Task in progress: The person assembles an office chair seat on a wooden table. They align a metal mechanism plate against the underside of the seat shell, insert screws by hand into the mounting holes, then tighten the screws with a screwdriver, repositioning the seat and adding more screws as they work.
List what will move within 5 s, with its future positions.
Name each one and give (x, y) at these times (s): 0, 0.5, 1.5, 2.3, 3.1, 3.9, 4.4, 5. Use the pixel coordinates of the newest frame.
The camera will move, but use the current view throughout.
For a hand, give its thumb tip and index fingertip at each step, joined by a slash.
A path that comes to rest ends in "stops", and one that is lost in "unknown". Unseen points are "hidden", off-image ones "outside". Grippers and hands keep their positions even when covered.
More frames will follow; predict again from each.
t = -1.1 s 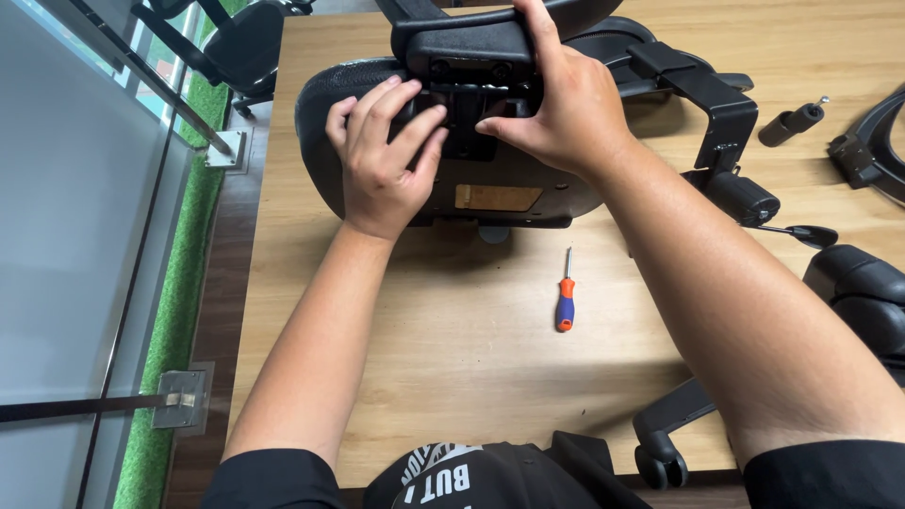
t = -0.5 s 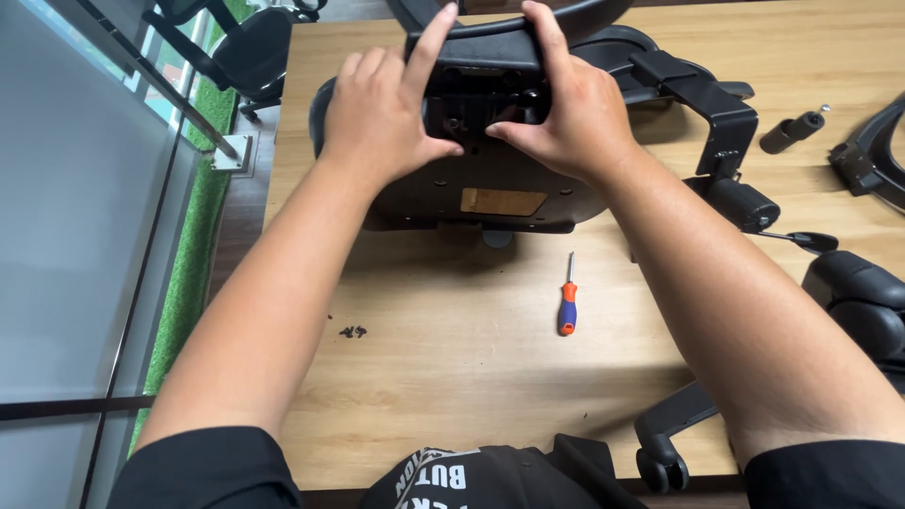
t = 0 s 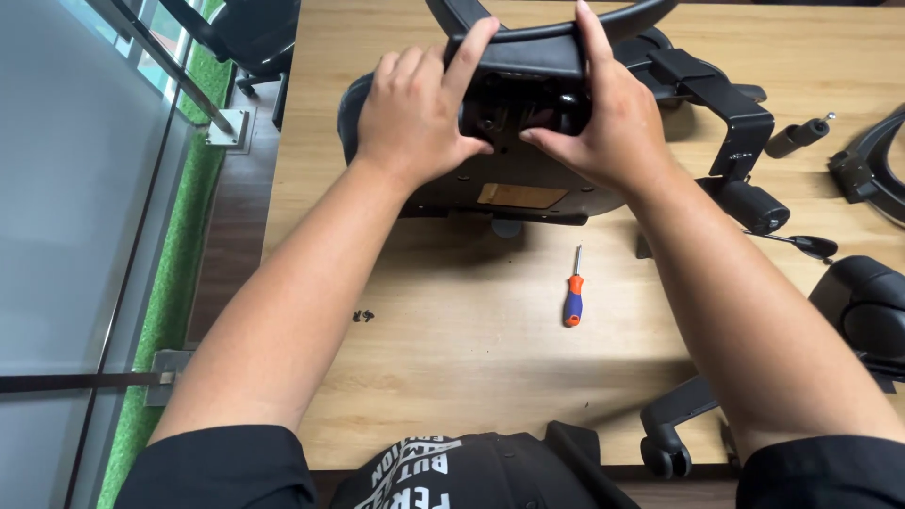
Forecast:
black chair seat: (492, 156) (508, 153) (517, 150) (516, 161) stops
black armrest with mounting bracket: (520, 59) (536, 60) (540, 78) (546, 53) (551, 52) (561, 55) stops
small black screw: hidden hidden hidden (565, 157) (571, 129) (574, 124) hidden hidden
left hand: (492, 148)/(491, 17) (499, 147)/(494, 27) (508, 144)/(493, 55) (512, 143)/(510, 6) (518, 144)/(519, 1) (523, 140)/(526, 5) stops
right hand: (532, 136)/(594, 3) (517, 251)/(522, 237) (382, 287)/(390, 262) (555, 163)/(570, 164) (561, 133)/(571, 127) (565, 125)/(580, 120) (568, 114)/(579, 131) (573, 112)/(577, 150)

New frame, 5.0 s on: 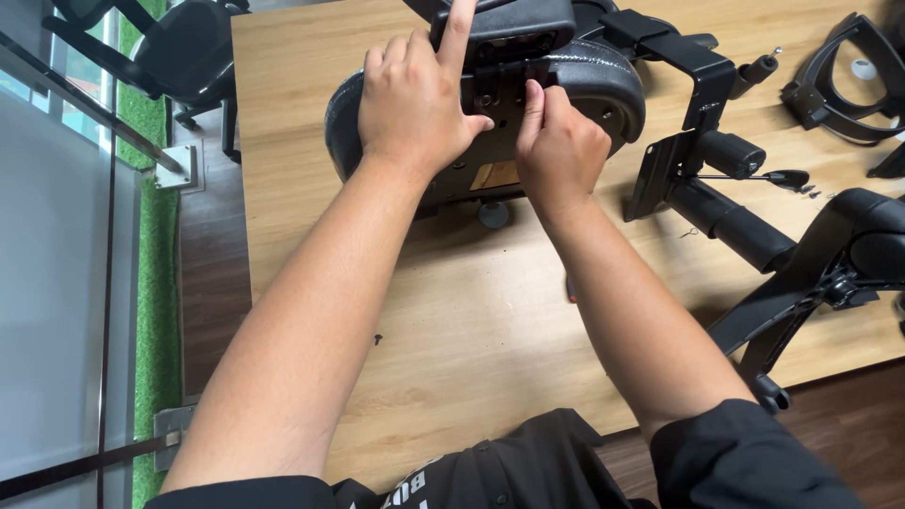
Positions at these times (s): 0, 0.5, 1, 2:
right hand: (529, 83)/(539, 120) (537, 83)/(510, 133) (545, 84)/(517, 118) (542, 80)/(524, 107)

